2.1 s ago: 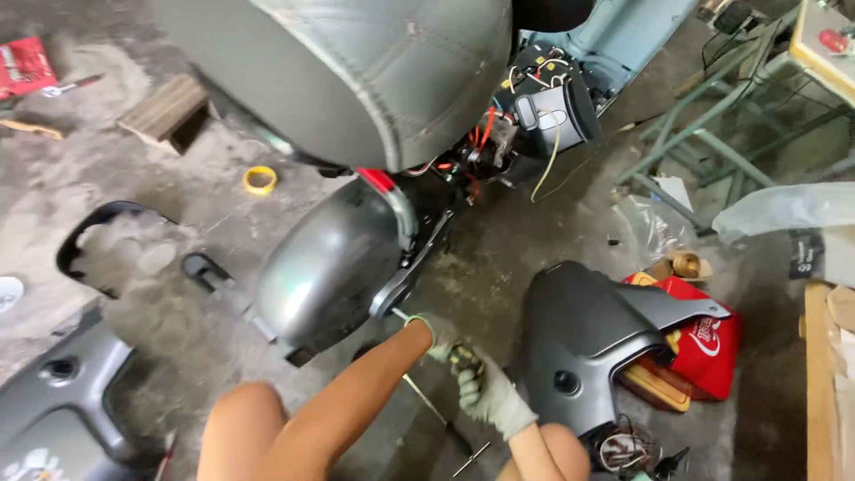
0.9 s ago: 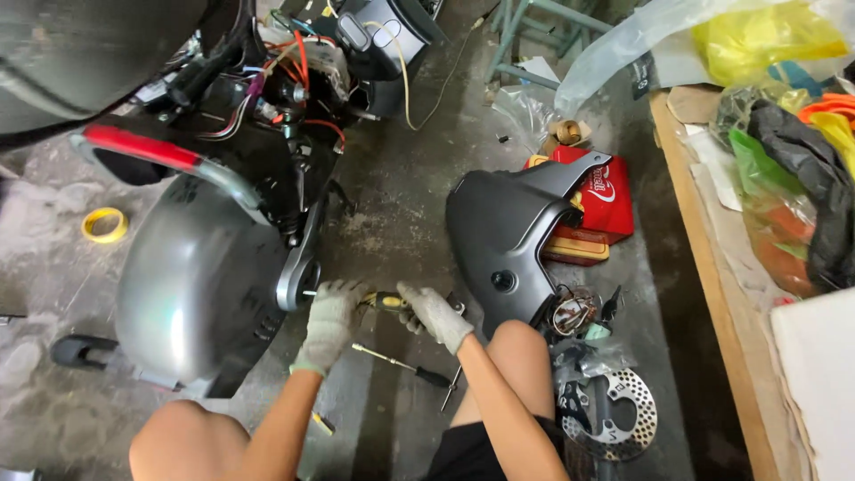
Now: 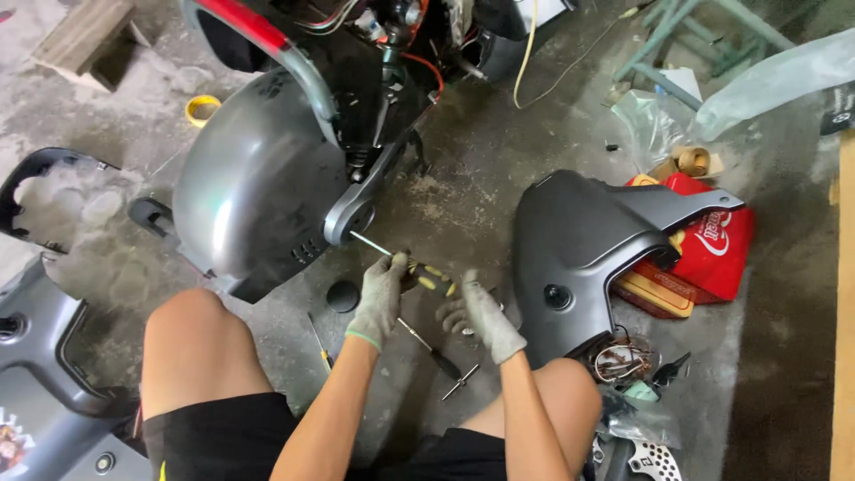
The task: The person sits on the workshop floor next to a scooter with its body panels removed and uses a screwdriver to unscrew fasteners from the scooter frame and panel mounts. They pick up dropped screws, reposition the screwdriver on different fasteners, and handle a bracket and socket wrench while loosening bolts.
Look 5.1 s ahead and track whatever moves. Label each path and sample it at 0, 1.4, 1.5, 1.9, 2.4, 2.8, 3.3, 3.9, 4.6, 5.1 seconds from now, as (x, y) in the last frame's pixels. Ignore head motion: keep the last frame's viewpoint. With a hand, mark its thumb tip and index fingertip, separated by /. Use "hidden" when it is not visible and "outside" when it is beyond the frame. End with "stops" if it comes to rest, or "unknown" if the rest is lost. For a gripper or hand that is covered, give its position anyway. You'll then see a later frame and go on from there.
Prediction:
yellow and black screwdriver: (415, 269) (410, 275) (411, 276) (417, 264) (420, 254) stops
left hand: (404, 251)/(412, 254) (367, 245)/(377, 240) (368, 239)/(379, 249) (380, 231)/(383, 235) (383, 228)/(384, 236) (380, 229)/(384, 226) (382, 226)/(385, 232) (374, 227)/(378, 227) (376, 229)/(381, 222) (379, 241)/(385, 233)
right hand: (458, 278)/(453, 267) (451, 289)/(437, 300) (450, 286)/(437, 298) (461, 273)/(439, 288) (449, 279)/(454, 260) (460, 260)/(447, 271) (453, 266)/(457, 249) (453, 261)/(447, 260) (467, 258)/(444, 274) (456, 264)/(445, 263)

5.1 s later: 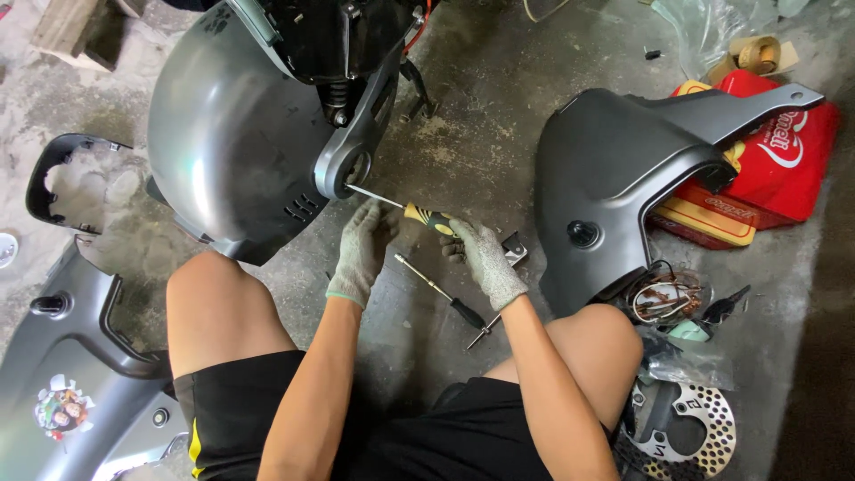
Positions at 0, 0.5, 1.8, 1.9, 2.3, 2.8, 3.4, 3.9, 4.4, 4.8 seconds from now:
yellow and black screwdriver: (413, 212) (412, 215) (461, 172) (461, 160) (464, 102) (460, 110) (462, 114) (463, 144) (434, 244) (419, 244)
T-handle socket wrench: (448, 297) (448, 297) (448, 297) (448, 297) (448, 297) (448, 297) (448, 297) (448, 297) (444, 299) (427, 311)
left hand: (368, 204)/(375, 195) (373, 239)/(379, 231) (392, 221)/(349, 188) (393, 225)/(348, 194) (399, 327)/(391, 298) (417, 355)/(401, 320) (418, 357)/(402, 324) (409, 333)/(402, 321) (433, 272)/(425, 287) (412, 275)/(408, 289)
right hand: (454, 221)/(444, 221) (454, 223)/(441, 228) (501, 195)/(489, 192) (501, 184)/(492, 180) (498, 128)/(494, 124) (496, 127)/(490, 123) (489, 134)/(494, 120) (491, 159)/(492, 149) (449, 265)/(457, 244) (474, 257)/(491, 241)

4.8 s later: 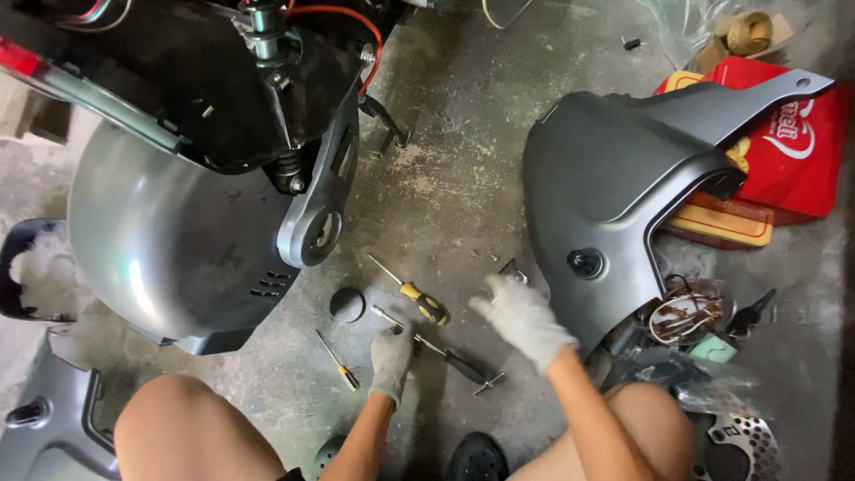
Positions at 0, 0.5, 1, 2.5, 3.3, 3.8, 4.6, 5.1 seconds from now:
T-handle socket wrench: (436, 349) (448, 170) (441, 148) (434, 150) (434, 149) (434, 146) (448, 143) (449, 138)
left hand: (410, 323)/(409, 336) (417, 133)/(419, 152) (416, 114)/(413, 120) (400, 122)/(411, 130) (494, 184)/(480, 161) (488, 163)/(476, 156) (480, 147)/(490, 142) (458, 158)/(463, 153)
right hand: (472, 303)/(490, 279) (565, 173)/(534, 172) (506, 170)/(526, 150) (499, 143)/(494, 150) (507, 149)/(498, 148) (509, 148)/(505, 142) (501, 166)/(511, 145) (562, 138)/(568, 138)

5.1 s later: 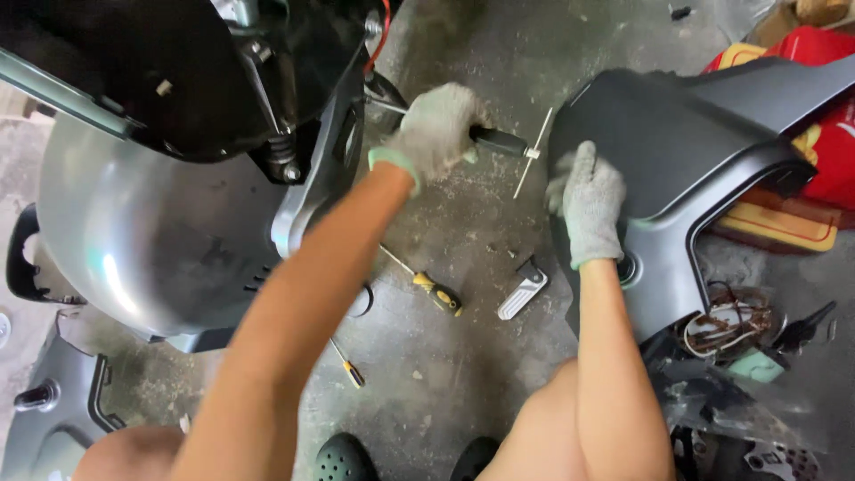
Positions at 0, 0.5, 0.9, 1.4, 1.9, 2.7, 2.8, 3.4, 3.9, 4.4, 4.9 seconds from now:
left hand: (465, 160)/(471, 155) (469, 149)/(481, 142) (484, 160)/(488, 135) (478, 158)/(482, 149) (474, 150)/(488, 134) (482, 150)/(487, 130) (482, 145)/(500, 116) (481, 127)/(484, 118) (452, 144)/(470, 121) (431, 139)/(436, 137) (437, 144)/(447, 138)
right hand: (584, 141)/(592, 139) (551, 135)/(515, 168) (507, 175)/(506, 157) (501, 210)/(502, 185) (527, 175)/(526, 147) (522, 164)/(544, 138) (520, 170)/(572, 108) (519, 179)/(517, 158) (526, 169)/(524, 137) (557, 142)/(538, 147) (531, 151)/(571, 110)

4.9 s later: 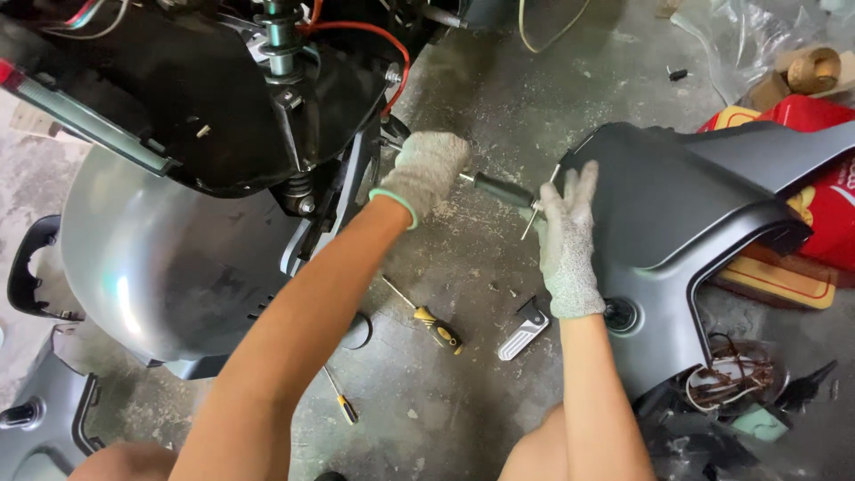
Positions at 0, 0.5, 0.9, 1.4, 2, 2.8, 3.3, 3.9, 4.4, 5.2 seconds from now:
T-handle socket wrench: (470, 179) (476, 173) (471, 173) (470, 178) (486, 173) (483, 183) (477, 187) (477, 194) (553, 244) (580, 240)
grey swingarm cover: (350, 198) (350, 198) (350, 198) (350, 198) (350, 198) (350, 198) (350, 198) (370, 222) (417, 294) (447, 244)
left hand: (448, 176)/(457, 171) (450, 166)/(453, 161) (448, 165)/(457, 155) (448, 174)/(451, 172) (459, 179)/(464, 164) (457, 179)/(458, 171) (447, 224)/(451, 198) (368, 297)/(353, 278) (416, 370)/(407, 358) (436, 302)/(415, 300)
right hand: (540, 189)/(578, 153) (529, 212)/(553, 186) (534, 202)/(536, 184) (474, 215)/(462, 227) (531, 169)/(515, 167) (525, 172)/(513, 169) (515, 172)/(500, 172) (522, 184)/(512, 183) (609, 226)/(586, 226) (580, 217)/(582, 210)

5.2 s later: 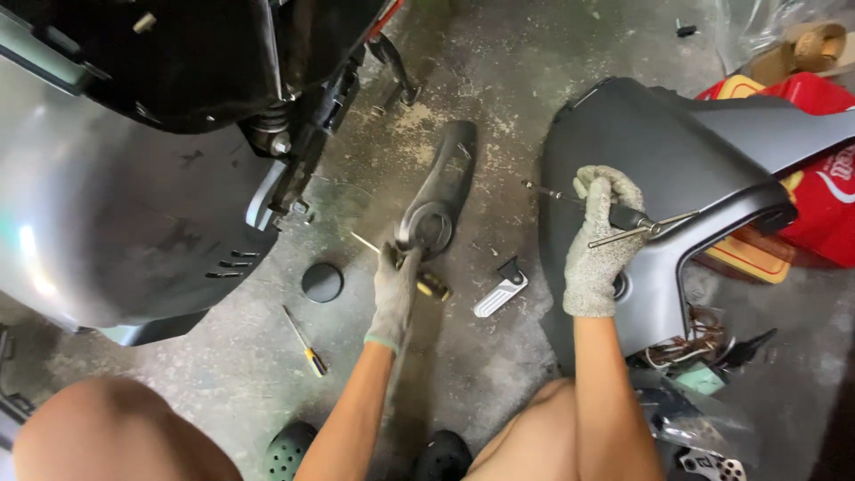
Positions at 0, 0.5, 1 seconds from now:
left hand: (417, 252)/(392, 247) (305, 225)/(301, 203) (376, 220)/(374, 214)

